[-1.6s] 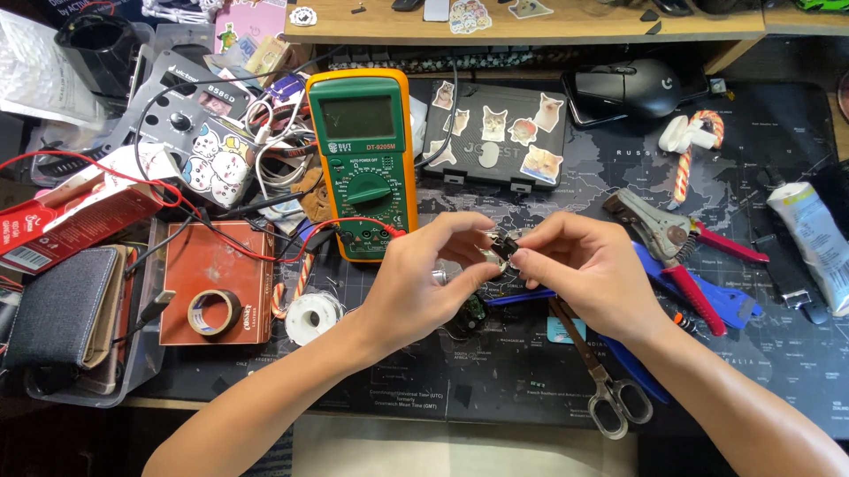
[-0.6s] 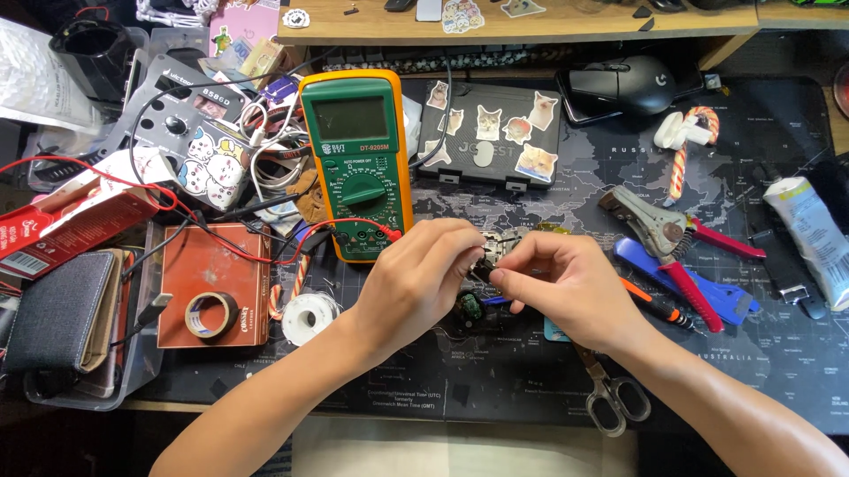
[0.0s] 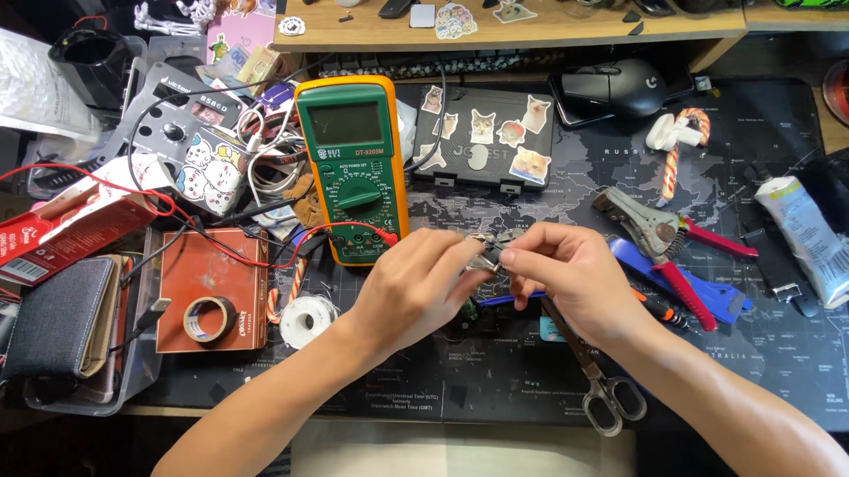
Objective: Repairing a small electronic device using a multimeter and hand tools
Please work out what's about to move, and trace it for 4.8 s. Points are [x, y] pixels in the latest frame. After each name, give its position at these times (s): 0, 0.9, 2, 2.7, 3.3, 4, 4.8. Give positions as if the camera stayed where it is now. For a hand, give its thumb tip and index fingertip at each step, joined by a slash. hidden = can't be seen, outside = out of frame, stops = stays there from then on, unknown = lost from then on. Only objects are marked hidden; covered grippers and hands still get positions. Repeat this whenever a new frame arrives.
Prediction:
small black battery: [491, 254] [473, 250] stops
thin blue plastic pry tool: [508, 299] [508, 299] [508, 299] [508, 299] [495, 302] [536, 257] [526, 256]
left hand: [487, 263]/[481, 248] [447, 247]/[462, 247] [459, 246]/[464, 246] [459, 241]/[459, 246] [463, 231]/[458, 239] stops
right hand: [504, 258]/[503, 260] [527, 233]/[513, 212] [499, 277]/[509, 231] [607, 214]/[592, 208] [516, 294]/[517, 280] [530, 245]/[523, 234] [511, 241]/[516, 236]

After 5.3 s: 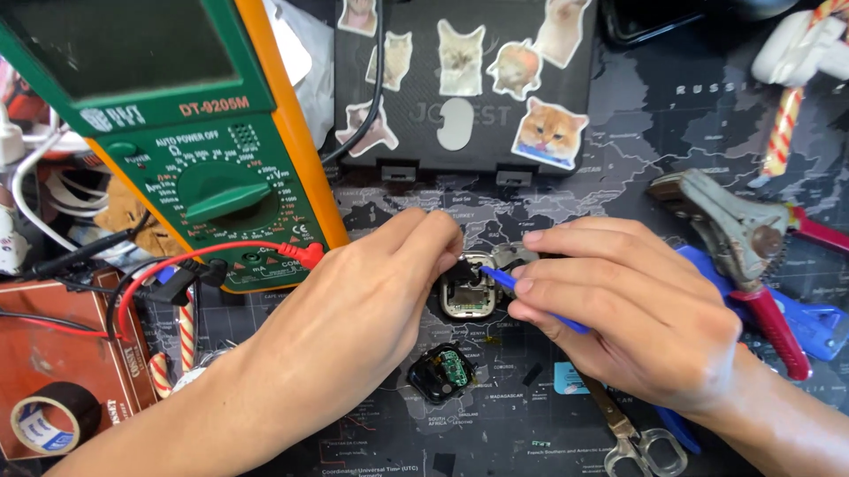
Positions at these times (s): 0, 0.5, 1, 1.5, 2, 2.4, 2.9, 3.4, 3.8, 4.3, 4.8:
open silver smartwatch casing: [483, 288] [483, 288] [483, 288] [483, 288] [483, 288] [483, 288] [483, 288] [497, 279] [524, 282] [515, 301] [503, 255]
small black battery: [458, 274] [463, 269] [469, 267] [467, 269] [468, 267] [468, 265] [469, 265] [488, 274] [506, 282] [533, 295] [591, 244]
thin blue plastic pry tool: [535, 299] [531, 297] [532, 291] [513, 286] [515, 281] [517, 280] [563, 304] [593, 233] [557, 232] stops
left hand: [435, 264]/[439, 269] [407, 293]/[445, 270] [415, 283]/[449, 269] [409, 278]/[444, 264] [428, 263]/[447, 259] [435, 258]/[448, 258] [421, 271]/[447, 259] [455, 272]/[451, 281] [480, 310]/[509, 308] [498, 300]/[504, 297] [490, 298]/[465, 229]
right hand: [508, 304]/[519, 292] [511, 298]/[514, 290] [520, 304]/[522, 289] [500, 300]/[505, 294] [503, 302]/[511, 298] [506, 302]/[513, 301] [532, 303]/[546, 305] [575, 250]/[536, 242] [583, 282]/[554, 263] [535, 318]/[549, 305] [590, 256]/[581, 251]

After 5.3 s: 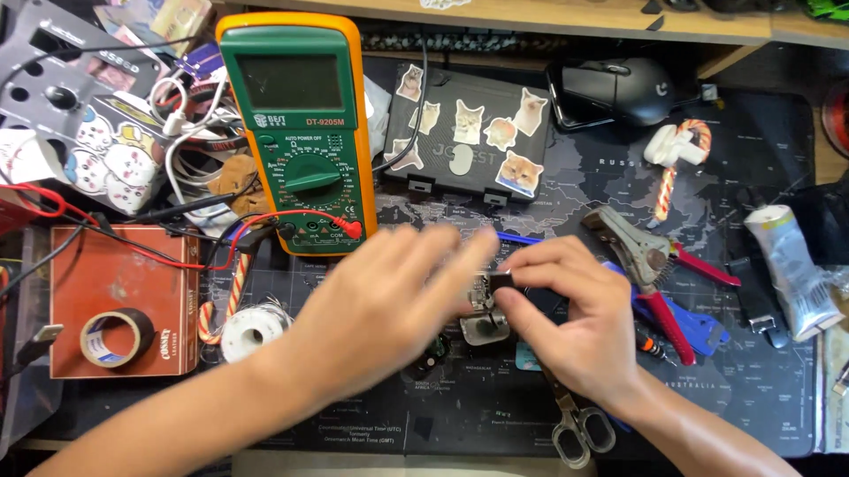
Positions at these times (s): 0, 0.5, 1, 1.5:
open silver smartwatch casing: [483, 313] [478, 299] stops
small black battery: [500, 281] [479, 278] [459, 276] hidden
left hand: [465, 303]/[485, 238] [449, 294]/[473, 269] [441, 270]/[477, 276] [437, 305]/[480, 286]
right hand: [498, 289]/[501, 283] [511, 290]/[498, 268] [538, 254]/[522, 241] [517, 267]/[505, 252]

